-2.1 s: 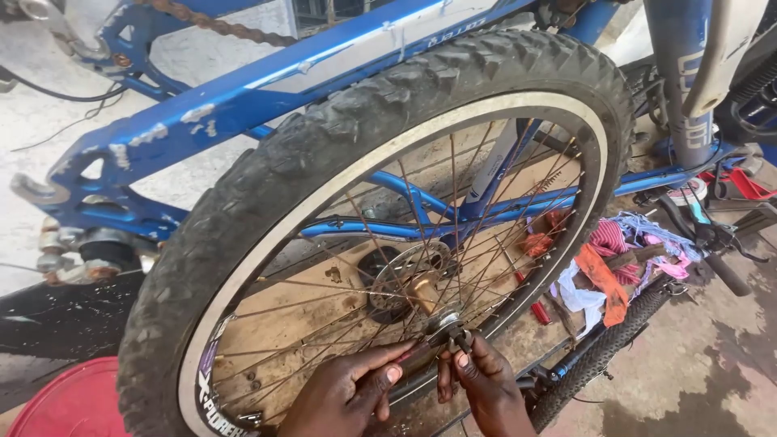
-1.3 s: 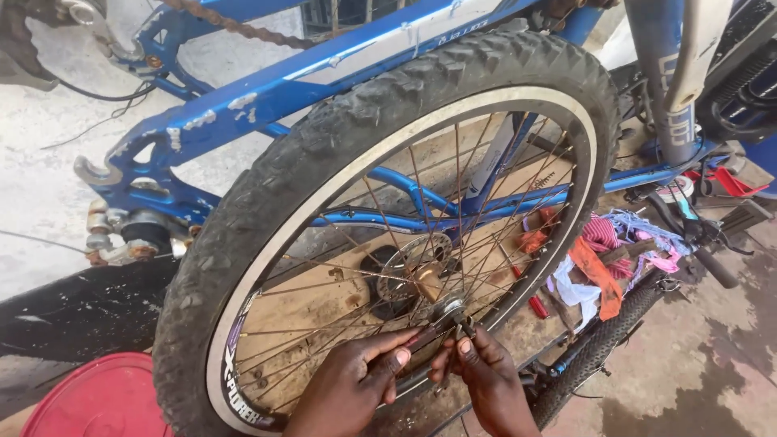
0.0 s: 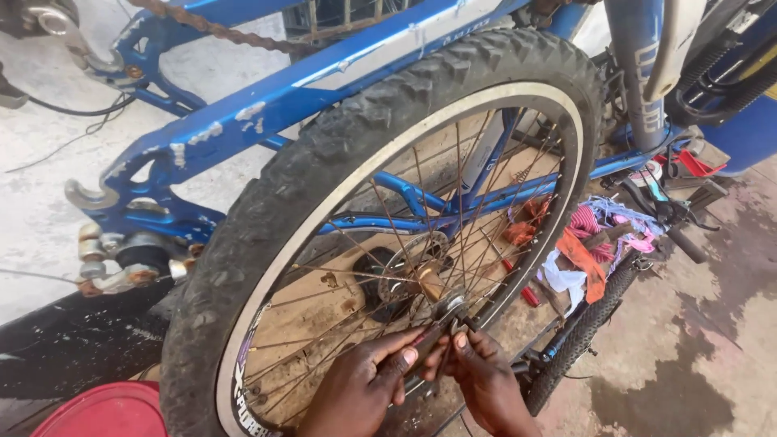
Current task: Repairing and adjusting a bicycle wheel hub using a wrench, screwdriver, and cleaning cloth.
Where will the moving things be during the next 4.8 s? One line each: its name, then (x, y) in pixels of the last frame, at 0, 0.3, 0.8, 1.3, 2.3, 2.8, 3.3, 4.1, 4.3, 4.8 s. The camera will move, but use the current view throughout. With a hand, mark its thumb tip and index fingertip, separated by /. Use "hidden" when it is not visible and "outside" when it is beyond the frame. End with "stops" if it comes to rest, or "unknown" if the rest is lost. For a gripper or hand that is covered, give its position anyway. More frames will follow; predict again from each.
silver open-end wrench: (446, 352) (482, 308) hidden hidden hidden (457, 300) stops
flat wrench with dark red handle: (427, 339) (426, 333) (429, 334) (428, 329) (421, 323) stops
left hand: (413, 346)/(429, 324) (409, 348)/(419, 325) (414, 344)/(418, 335) (417, 342)/(424, 344) (414, 342)/(420, 342) (416, 344)/(420, 350) stops
right hand: (453, 342)/(440, 350) (493, 305)/(487, 311) (522, 322)/(517, 298) (460, 314)/(468, 321) (479, 353)/(472, 345) (539, 316)/(495, 323) (537, 320)/(503, 326) (500, 317)/(468, 318) (501, 322)/(473, 313) (512, 344)/(464, 345)

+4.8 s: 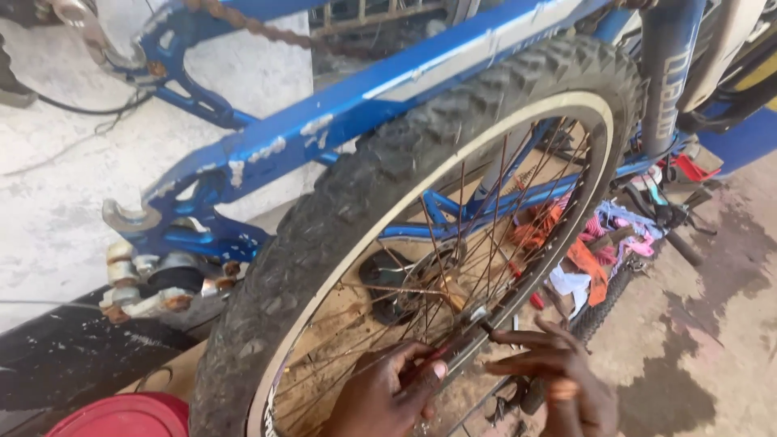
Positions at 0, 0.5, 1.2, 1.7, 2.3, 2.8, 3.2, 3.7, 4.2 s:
right hand: (563, 376)/(499, 369) (567, 354)/(521, 344) (545, 375)/(504, 369) (559, 361)/(523, 345) (551, 343)/(519, 322) (564, 343)/(535, 329) (497, 343)/(514, 322) (496, 348)/(504, 338) (489, 348)/(515, 335)

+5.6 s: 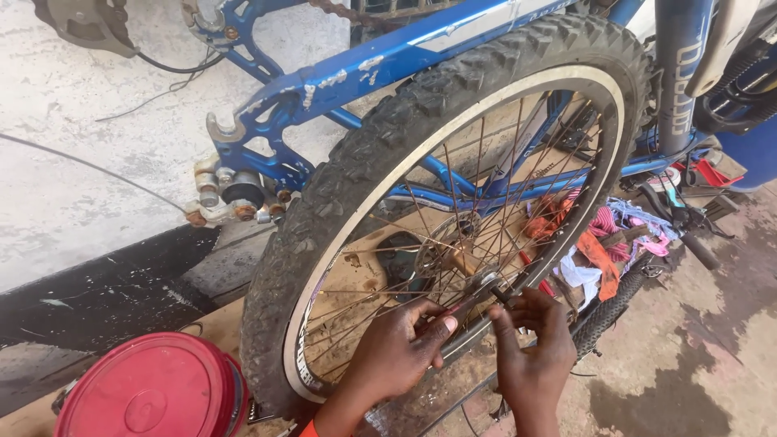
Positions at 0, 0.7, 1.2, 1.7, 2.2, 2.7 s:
flat wrench with dark red handle: (464, 303) (464, 308) (465, 309) (468, 309) outside outside
small axle nut: (507, 305) (509, 305) (508, 302) (536, 325) (440, 400) hidden
left hand: (456, 317)/(454, 320) (459, 323)/(456, 329) (459, 325)/(453, 328) (455, 330)/(451, 340) outside outside
right hand: (492, 309)/(521, 297) (491, 309)/(523, 294) (505, 308)/(513, 312) (525, 331)/(538, 322) (433, 407)/(438, 391) outside

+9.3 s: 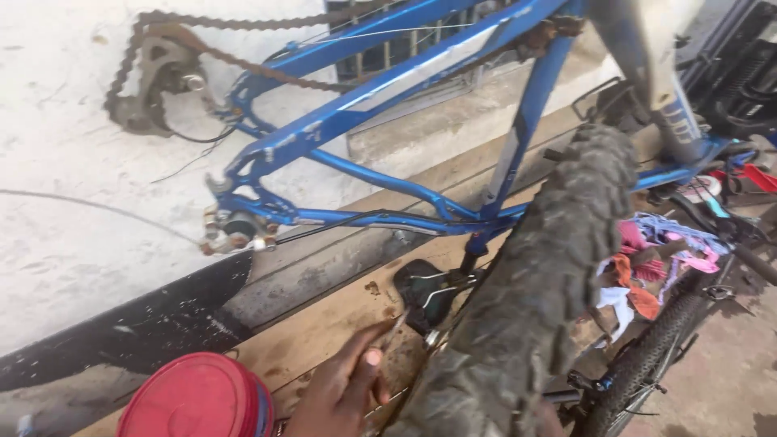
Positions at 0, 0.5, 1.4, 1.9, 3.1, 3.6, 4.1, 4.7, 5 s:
bicycle wheel with knobby tire: hidden (552, 325) (538, 363) (543, 360) (524, 314) (442, 283) (391, 263) (384, 266) (385, 270)
silver open-end wrench: hidden hidden hidden hidden hidden (557, 302) (523, 340) (527, 385) (479, 411)
flat wrench with dark red handle: (391, 334) (400, 332) (428, 352) (432, 348) (414, 346) (399, 343) (389, 342) (401, 344) (398, 344)
left hand: (378, 345)/(397, 322) (384, 348)/(400, 329) (412, 366)/(433, 339) (424, 362)/(443, 334) (398, 376)/(426, 325) unknown

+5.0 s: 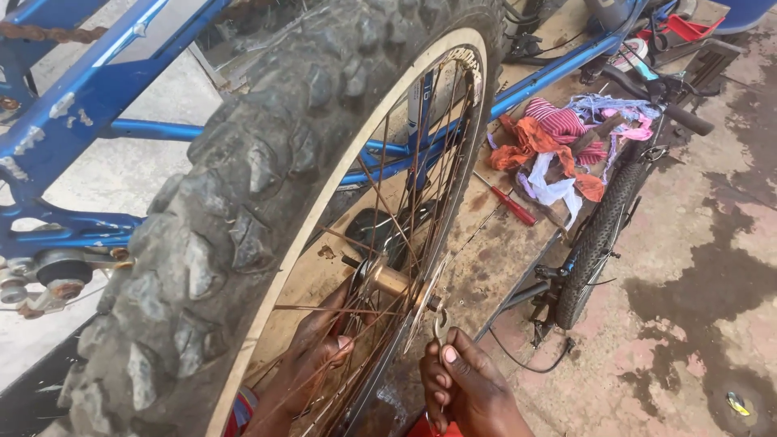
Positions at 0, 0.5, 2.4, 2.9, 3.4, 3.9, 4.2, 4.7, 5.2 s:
bicycle wheel with knobby tire: (310, 231) (315, 222) (361, 213) (330, 216) (298, 225) (281, 235) (273, 231) (268, 232) (266, 230)
silver open-end wrench: (439, 346) (432, 342) (473, 265) stops
flat wrench with dark red handle: (346, 303) (347, 307) hidden hidden hidden (333, 310) (334, 305) (329, 300) (328, 301)
right hand: (441, 351)/(438, 349) (436, 342)/(425, 347) (442, 302)/(447, 312) (420, 315)/(426, 319) (418, 311)/(427, 303) (417, 322)/(428, 305) (416, 322)/(418, 319) (412, 320)/(415, 316) (409, 323)/(419, 306)

